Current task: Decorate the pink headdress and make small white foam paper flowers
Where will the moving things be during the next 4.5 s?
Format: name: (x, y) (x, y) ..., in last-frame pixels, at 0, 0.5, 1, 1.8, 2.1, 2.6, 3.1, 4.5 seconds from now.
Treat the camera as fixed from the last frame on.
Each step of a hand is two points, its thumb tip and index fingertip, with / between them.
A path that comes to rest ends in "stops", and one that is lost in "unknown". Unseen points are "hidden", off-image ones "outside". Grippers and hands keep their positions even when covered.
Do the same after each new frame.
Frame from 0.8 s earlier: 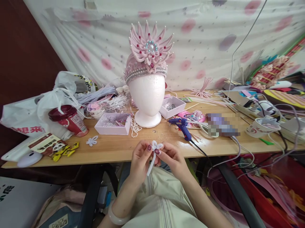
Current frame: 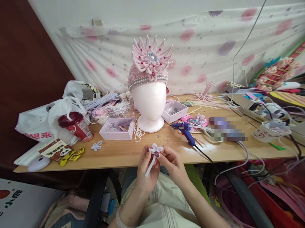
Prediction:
small white looped flower: (156, 150) (156, 149) (157, 145) (165, 147) (163, 145) (163, 145) (162, 145) (165, 147)
left hand: (150, 149)/(152, 154) (147, 147)/(152, 147) (157, 145)/(158, 146) (169, 147)/(169, 151) (166, 146)/(166, 150) (164, 145)/(166, 147) (164, 146)/(165, 148) (169, 149)/(167, 151)
right hand: (156, 155)/(156, 160) (156, 153)/(154, 158) (163, 147)/(162, 148) (169, 149)/(170, 150) (168, 146)/(167, 149) (170, 144)/(167, 146) (168, 143)/(167, 149) (169, 148)/(168, 154)

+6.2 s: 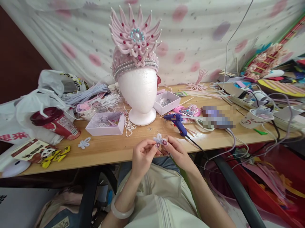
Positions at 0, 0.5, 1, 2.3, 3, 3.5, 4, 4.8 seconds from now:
small white looped flower: (159, 139) (161, 143) (160, 141) (159, 140) (160, 138) (156, 141) (160, 143) (161, 146)
left hand: (160, 145)/(158, 147) (163, 149)/(161, 150) (161, 146)/(159, 147) (156, 145)/(160, 139) (164, 138)/(162, 144) (162, 140)/(157, 145) (166, 144)/(160, 147) (167, 148)/(165, 153)
right hand: (163, 141)/(164, 149) (163, 144)/(165, 151) (162, 141)/(164, 150) (161, 142)/(158, 146) (162, 142)/(161, 146) (161, 148)/(162, 151) (165, 140)/(166, 144) (165, 141)/(175, 142)

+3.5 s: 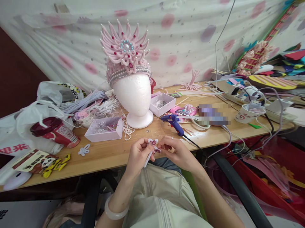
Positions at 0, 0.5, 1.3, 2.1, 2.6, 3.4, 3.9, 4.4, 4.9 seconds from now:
small white looped flower: (153, 142) (157, 144) (157, 147) (156, 146) (157, 145) (154, 146) (156, 149) (157, 147) (159, 144)
left hand: (158, 141)/(154, 147) (161, 145)/(157, 148) (162, 149)/(162, 153) (161, 147)/(163, 153) (161, 148)/(163, 149) (157, 150)/(158, 151) (161, 154)/(160, 156) (159, 151)/(161, 154) (159, 147)/(158, 153)
right hand: (158, 149)/(159, 151) (161, 140)/(163, 144) (161, 142)/(170, 142) (164, 143)/(172, 146) (164, 142)/(173, 145) (164, 146)/(158, 144) (166, 147)/(160, 149) (165, 146)/(163, 149) (166, 142)/(163, 145)

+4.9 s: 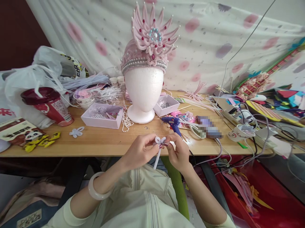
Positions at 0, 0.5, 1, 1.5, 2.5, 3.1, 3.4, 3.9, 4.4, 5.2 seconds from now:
small white looped flower: (160, 142) (158, 138) (160, 136) (157, 133) (157, 143) (158, 135) (158, 135) (163, 136) (160, 135) (160, 139)
left hand: (161, 145)/(158, 150) (160, 142)/(159, 146) (156, 139)/(154, 144) (154, 135)/(151, 139) (153, 144)/(151, 144) (160, 140)/(160, 144) (162, 139)/(162, 143) (169, 142)/(164, 144) (163, 138)/(162, 141) (161, 148)/(158, 152)
right hand: (167, 141)/(164, 144) (166, 142)/(162, 143) (164, 139)/(162, 141) (159, 135)/(158, 135) (153, 138)/(157, 145) (163, 134)/(161, 139) (165, 132)/(163, 137) (170, 134)/(168, 139) (179, 129)/(167, 138) (161, 138)/(158, 141)

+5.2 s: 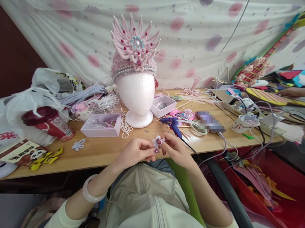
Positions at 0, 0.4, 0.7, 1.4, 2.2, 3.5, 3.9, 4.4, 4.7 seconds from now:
small white looped flower: (158, 142) (154, 143) (153, 141) (147, 140) (138, 136) (141, 138) (142, 139) (142, 140) (143, 138)
left hand: (160, 151)/(158, 155) (153, 147)/(152, 151) (151, 152)/(151, 151) (146, 142)/(143, 143) (140, 139)/(134, 137) (141, 141)/(136, 138) (143, 142)/(137, 139) stops
right hand: (158, 141)/(157, 145) (155, 145)/(155, 147) (155, 143)/(153, 144) (149, 142)/(148, 145) (238, 128)/(243, 123) (215, 119)/(208, 114) (240, 131)/(226, 122) (230, 137)/(218, 130) (245, 125)/(240, 117)

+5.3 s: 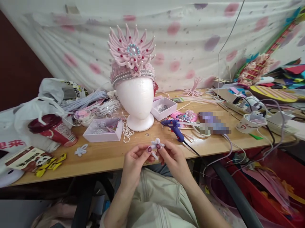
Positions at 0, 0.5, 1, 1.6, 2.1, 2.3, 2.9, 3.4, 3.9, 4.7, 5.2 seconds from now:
small white looped flower: (156, 145) (154, 147) (150, 149) (145, 147) (148, 151) (146, 151) (148, 156) stops
left hand: (153, 148)/(151, 147) (150, 150)/(149, 150) (148, 148)/(150, 146) (144, 146)/(144, 146) (145, 151)/(147, 150) (143, 151)/(146, 150) (147, 159)/(150, 155) (148, 159)/(153, 151) (147, 158)/(147, 151) (144, 159)/(150, 154) (145, 154)/(141, 153)
right hand: (157, 146)/(154, 151) (155, 149)/(152, 154) (151, 151)/(151, 148) (154, 153)/(154, 149) (149, 161)/(144, 161) (150, 162)/(143, 161) (151, 160)/(150, 162) (155, 156)/(152, 148) (150, 158)/(150, 157) (150, 160)/(154, 157) (151, 160)/(156, 159)

